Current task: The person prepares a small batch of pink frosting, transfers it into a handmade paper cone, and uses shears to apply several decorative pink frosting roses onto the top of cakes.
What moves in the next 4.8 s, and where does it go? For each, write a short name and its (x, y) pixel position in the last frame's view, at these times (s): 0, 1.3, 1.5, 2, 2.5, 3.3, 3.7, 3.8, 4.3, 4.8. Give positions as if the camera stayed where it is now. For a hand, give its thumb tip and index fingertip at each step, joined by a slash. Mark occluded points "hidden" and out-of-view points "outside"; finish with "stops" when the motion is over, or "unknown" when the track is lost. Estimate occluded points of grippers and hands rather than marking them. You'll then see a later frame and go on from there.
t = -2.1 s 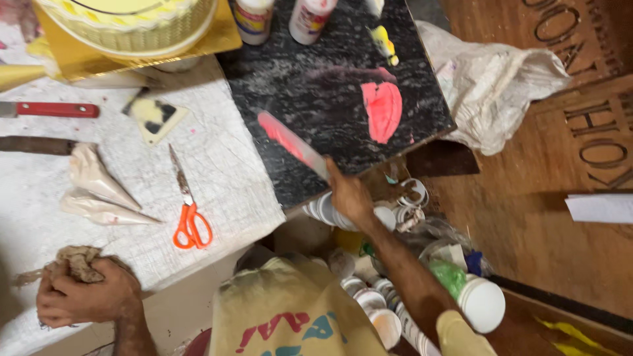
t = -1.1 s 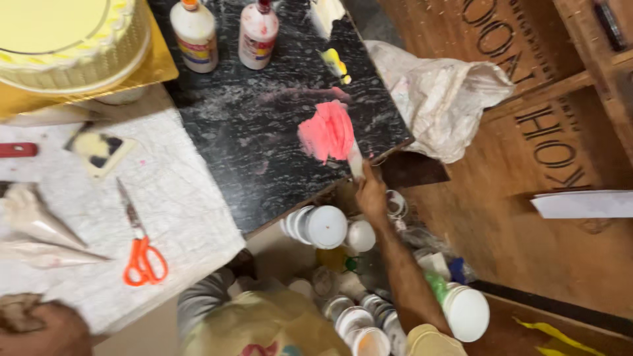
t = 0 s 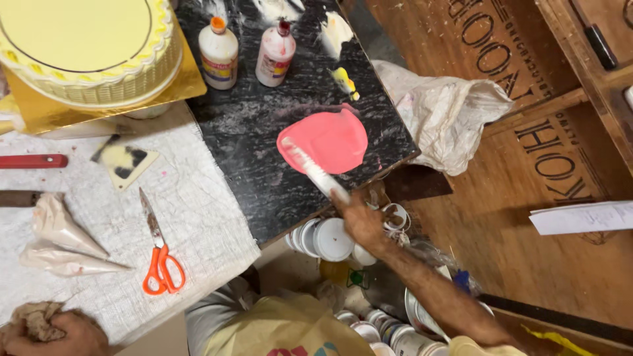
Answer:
blue-handled palette knife: (322, 180) (351, 159) (344, 183) (360, 159) (384, 171) (334, 151) (405, 164) (393, 156) (294, 193) (340, 169)
frayed brown rag: (36, 321) (36, 319) (36, 319) (48, 310) (45, 310) (39, 311) (43, 321) (35, 324) (53, 317) (49, 312)
right hand: (349, 198)/(338, 178) (355, 197)/(352, 178) (358, 204)/(346, 188) (358, 195)/(352, 170) (392, 198)/(394, 176) (340, 180)/(334, 157) (401, 180)/(406, 162) (389, 171)/(398, 155) (308, 212)/(309, 192) (337, 203)/(343, 179)

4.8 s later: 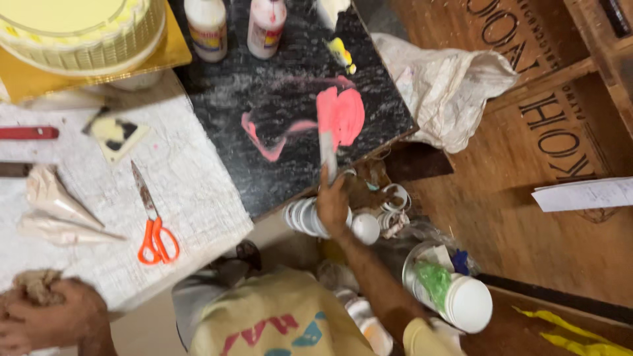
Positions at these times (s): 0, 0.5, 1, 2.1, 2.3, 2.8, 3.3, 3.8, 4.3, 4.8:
blue-handled palette knife: (327, 152) (306, 173) (325, 142) (294, 120) stops
frayed brown rag: (36, 288) (32, 289) (32, 293) (154, 321) (145, 355) outside outside outside outside outside
left hand: (58, 297)/(30, 298) (52, 305)/(20, 297) (50, 303)/(21, 303) (162, 321)/(154, 303) (150, 334)/(157, 321) outside outside (120, 351)/(140, 327) outside outside
right hand: (326, 187)/(332, 163) (328, 197)/(323, 190) (328, 174)/(332, 159) (224, 310)/(197, 283) outside outside outside outside/(113, 343) outside outside

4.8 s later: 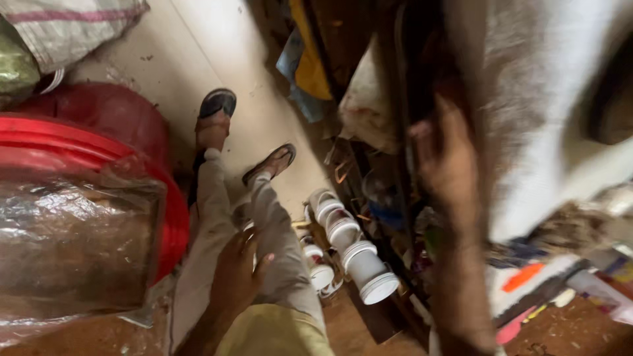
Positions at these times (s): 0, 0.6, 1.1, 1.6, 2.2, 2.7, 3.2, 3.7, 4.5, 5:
white piping cone paper: hidden hidden hidden (307, 247) (299, 253) (302, 238) (348, 315) (341, 248) (333, 256) (341, 242)
left hand: (272, 257)/(259, 231) (259, 236)/(249, 215) (268, 238)/(261, 215) (315, 284)/(292, 234) (254, 256)/(208, 194) (298, 244)/(299, 228) (351, 328)/(360, 343) (299, 227)/(278, 173) (300, 246)/(303, 205) (284, 228)/(277, 183)
right hand: (419, 131)/(440, 100) (495, 147)/(509, 144) (457, 159)/(464, 157) (337, 262)/(329, 244) (344, 258)/(341, 219) (397, 257)/(399, 241) (397, 281)/(397, 250) (422, 248)/(424, 234) (426, 260)/(422, 249) (417, 256)/(414, 244)

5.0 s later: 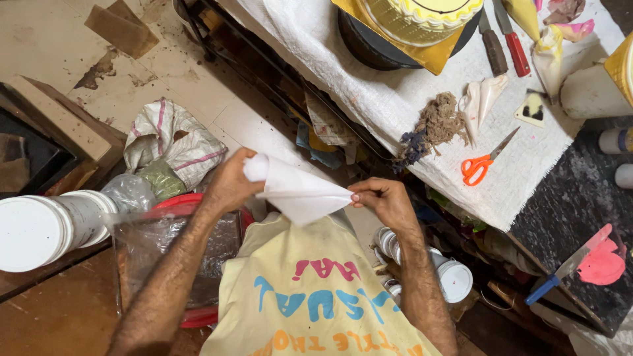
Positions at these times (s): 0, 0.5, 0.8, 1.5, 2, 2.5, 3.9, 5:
blue-handled palette knife: (569, 265) (569, 265) (569, 265) hidden hidden (540, 318) (534, 338) (591, 325)
white piping cone paper: (300, 191) (287, 185) (288, 190) (329, 211) (370, 262) (398, 254) (445, 251) (503, 293)
left hand: (263, 183)/(257, 159) (275, 180)/(279, 176) (278, 188)/(273, 163) (339, 212)/(336, 200) (358, 237)/(355, 230) (386, 232)/(388, 229) (440, 254)/(445, 244) (490, 270)/(495, 259)
right hand: (355, 198)/(351, 191) (351, 195)/(346, 188) (351, 199)/(347, 193) (348, 206)/(349, 199) (387, 293)/(386, 281) (488, 314)/(511, 321) outside/(524, 348) outside/(593, 345)

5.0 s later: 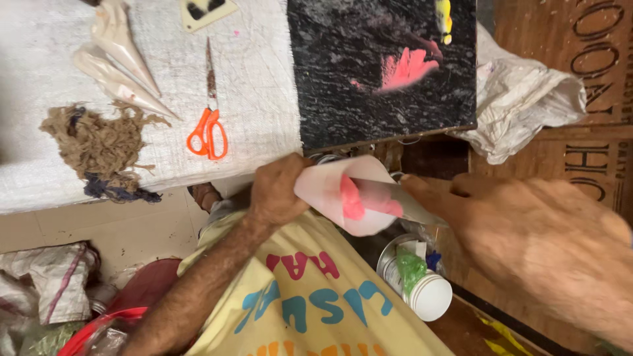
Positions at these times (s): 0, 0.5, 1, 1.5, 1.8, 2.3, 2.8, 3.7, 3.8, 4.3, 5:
blue-handled palette knife: (396, 202) (423, 208) outside (439, 127) (367, 156) (376, 135) (441, 124) (413, 170) (422, 152) (386, 137) (335, 152)
white piping cone paper: (341, 194) (343, 206) (333, 172) (227, 200) (221, 190) (236, 189) (290, 193) (345, 109) (338, 115) (282, 161) (198, 196)
left hand: (316, 182)/(310, 168) (329, 182)/(316, 168) (352, 189)/(339, 164) (276, 200)/(267, 183) (265, 188)/(257, 173) (274, 184)/(267, 170) (334, 177)/(320, 168) (330, 117)/(329, 88) (327, 122)/(324, 92) (304, 171)/(293, 139) (248, 188)/(239, 179)
right hand: (491, 235)/(433, 188) (500, 239)/(461, 183) (605, 256)/(614, 199) (429, 152)/(442, 136) (368, 192)/(373, 170) (354, 172)/(365, 143) (447, 147)/(450, 130) (406, 205)/(403, 188) (407, 193)/(411, 169) (372, 174)/(376, 158) (347, 183)/(356, 161)

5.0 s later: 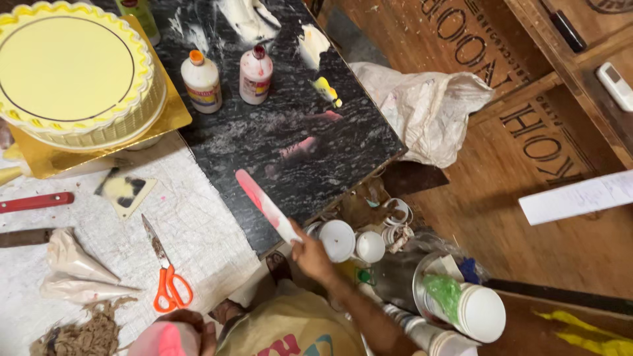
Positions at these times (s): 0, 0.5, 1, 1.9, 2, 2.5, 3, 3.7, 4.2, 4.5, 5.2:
blue-handled palette knife: (280, 222) (286, 195) (311, 188) (307, 197) (387, 116) (321, 182) (285, 173) stops
white piping cone paper: (163, 342) (171, 351) (207, 333) (233, 236) (229, 213) (246, 208) (221, 236) (212, 267) (216, 273) (223, 289) (232, 300)
left hand: (208, 306)/(194, 305) (207, 312)/(191, 311) (253, 298)/(222, 281) (249, 238)/(213, 226) (234, 224)/(207, 208) (241, 224)/(220, 201) (251, 249)/(216, 228) (234, 253)/(200, 240) (239, 264)/(206, 251) (255, 292)/(232, 256) (262, 312)/(254, 270)
right hand: (313, 236)/(310, 214) (310, 219)/(306, 195) (314, 225)/(310, 198) (356, 200)/(346, 197) (421, 149)/(415, 151) (333, 211)/(330, 189) (257, 257)/(240, 227) (220, 256)/(208, 252) (209, 273)/(212, 263) (206, 285)/(194, 280) (216, 297)/(205, 303)

